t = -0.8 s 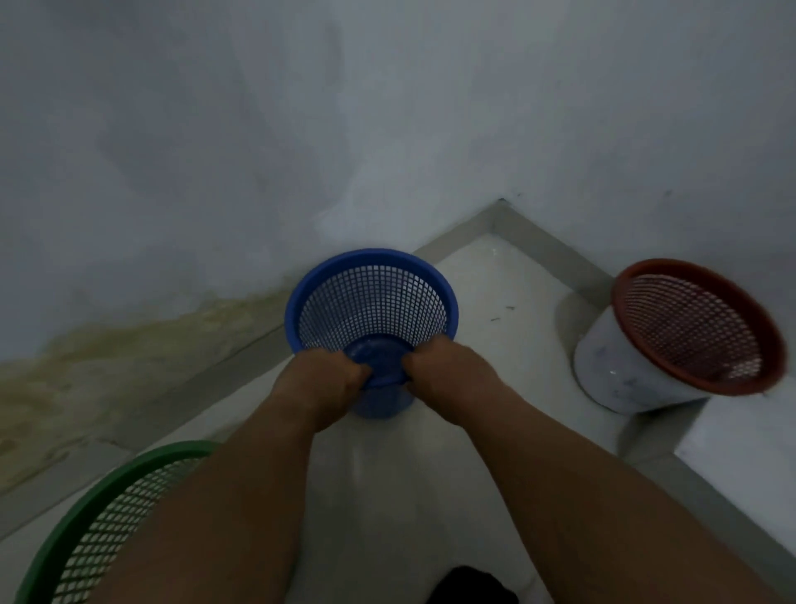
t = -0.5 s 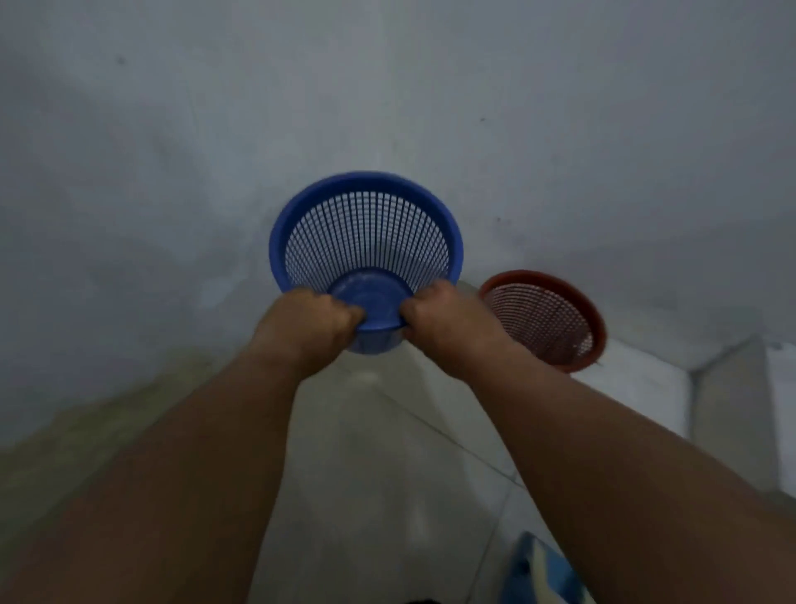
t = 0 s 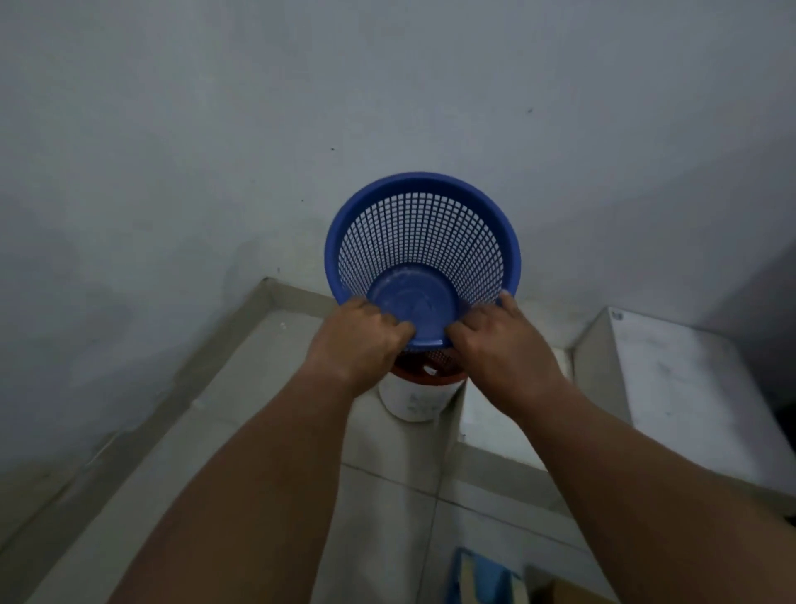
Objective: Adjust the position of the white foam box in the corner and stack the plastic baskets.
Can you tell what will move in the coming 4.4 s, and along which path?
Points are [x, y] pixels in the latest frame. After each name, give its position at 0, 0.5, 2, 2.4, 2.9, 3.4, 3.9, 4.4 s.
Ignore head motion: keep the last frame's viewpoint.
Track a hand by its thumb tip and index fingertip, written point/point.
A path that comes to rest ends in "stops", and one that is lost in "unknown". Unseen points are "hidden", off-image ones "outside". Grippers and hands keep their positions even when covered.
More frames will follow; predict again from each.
blue plastic basket: [422, 264] [446, 294] hidden [413, 358] stops
green plastic basket: hidden hidden outside outside [386, 193] [431, 300] [425, 325] [431, 318]
left hand: [377, 347]/[383, 342] [393, 359]/[405, 327] outside outside [266, 178]/[288, 144] [356, 288]/[376, 248] [416, 382]/[396, 338] [414, 365]/[409, 337]
right hand: [472, 355]/[469, 343] [477, 375]/[476, 363] outside [120, 445]/[77, 400] [482, 164]/[468, 122] [493, 301]/[496, 266] [427, 374]/[440, 358] [447, 392]/[446, 350]

